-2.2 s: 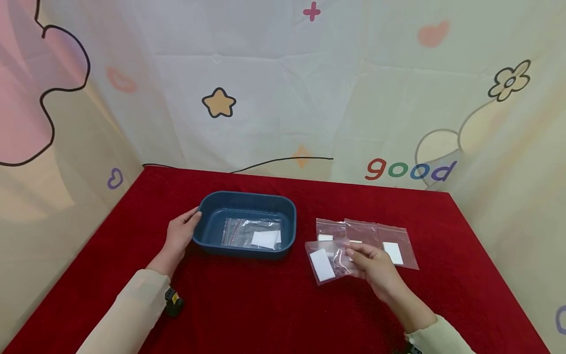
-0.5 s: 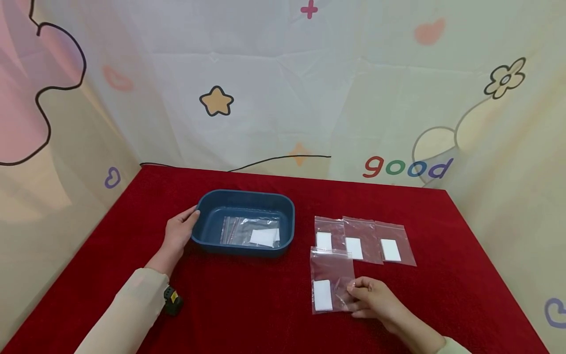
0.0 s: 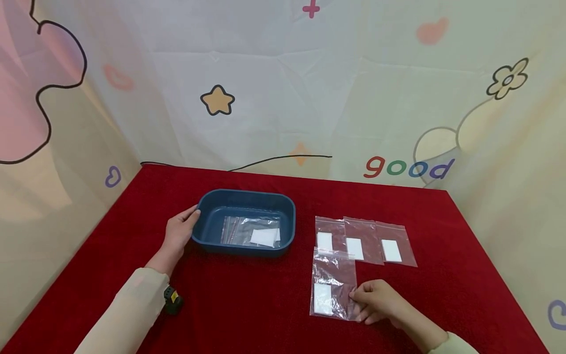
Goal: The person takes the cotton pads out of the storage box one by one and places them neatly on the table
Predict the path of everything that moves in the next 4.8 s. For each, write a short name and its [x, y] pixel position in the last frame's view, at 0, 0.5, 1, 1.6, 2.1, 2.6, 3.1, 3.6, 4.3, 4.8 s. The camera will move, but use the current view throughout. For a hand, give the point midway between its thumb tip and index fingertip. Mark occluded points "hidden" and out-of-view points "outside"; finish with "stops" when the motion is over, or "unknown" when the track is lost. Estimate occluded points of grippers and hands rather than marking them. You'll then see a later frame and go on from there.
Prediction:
right hand: [349, 294] [349, 295] [350, 294] [351, 279] [344, 242] [332, 211] [311, 191] [292, 182] [266, 186] [259, 193]

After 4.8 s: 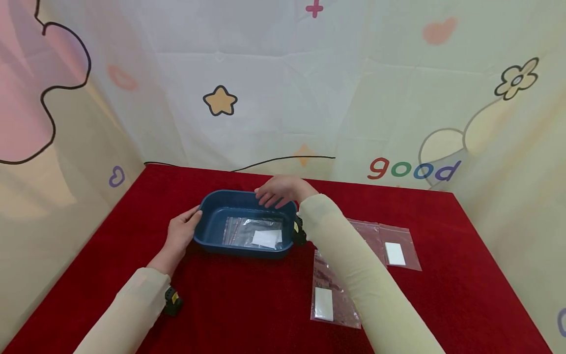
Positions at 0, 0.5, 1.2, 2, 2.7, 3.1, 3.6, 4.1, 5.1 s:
clear zip bag with white cotton pad: [255, 233] [255, 233] [255, 233] [253, 232] [252, 227] [251, 218] [250, 209] [251, 202] [276, 212]
right hand: [261, 194] [257, 203] [261, 212] [264, 222] [262, 216] [261, 207] [261, 201] [265, 195] [290, 208]

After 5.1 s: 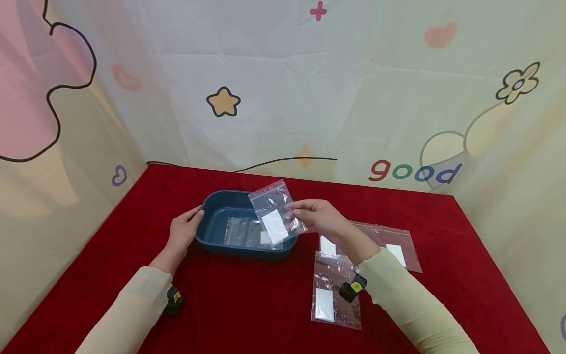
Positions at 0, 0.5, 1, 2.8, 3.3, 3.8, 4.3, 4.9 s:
clear zip bag with white cotton pad: [278, 212] [306, 227] [338, 246] [377, 291] stops
right hand: [292, 208] [319, 224] [345, 242] [384, 288] [386, 288] [390, 291] [390, 291] [392, 277]

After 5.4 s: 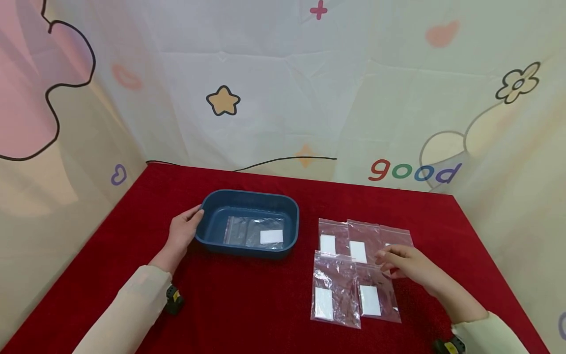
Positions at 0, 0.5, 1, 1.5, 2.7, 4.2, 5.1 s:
right hand: [374, 251] [345, 221] [316, 197] [291, 186] [260, 198] [267, 219] [261, 219]

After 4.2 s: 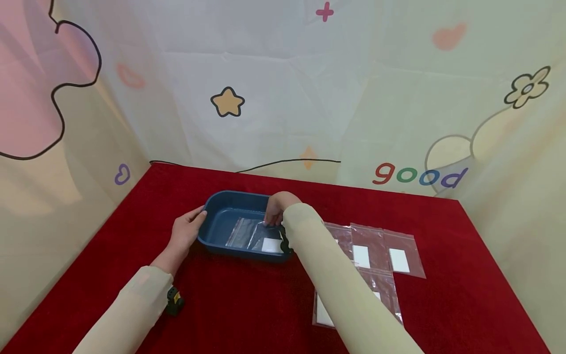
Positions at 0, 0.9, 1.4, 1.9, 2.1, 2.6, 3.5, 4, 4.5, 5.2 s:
clear zip bag with white cotton pad: [256, 237] [253, 237] [251, 233] [253, 223] [256, 219] [264, 215] [275, 214] [306, 237] [356, 268] [409, 293]
right hand: [269, 221] [263, 221] [257, 217] [258, 208] [259, 206] [260, 198] [280, 192] [312, 213] [359, 244] [409, 262]

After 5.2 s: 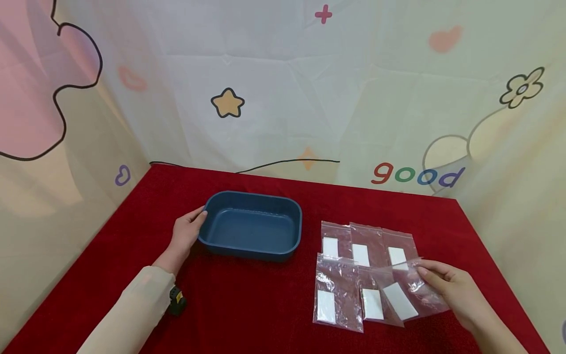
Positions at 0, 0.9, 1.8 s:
clear zip bag with white cotton pad: [408, 291] hidden [422, 304]

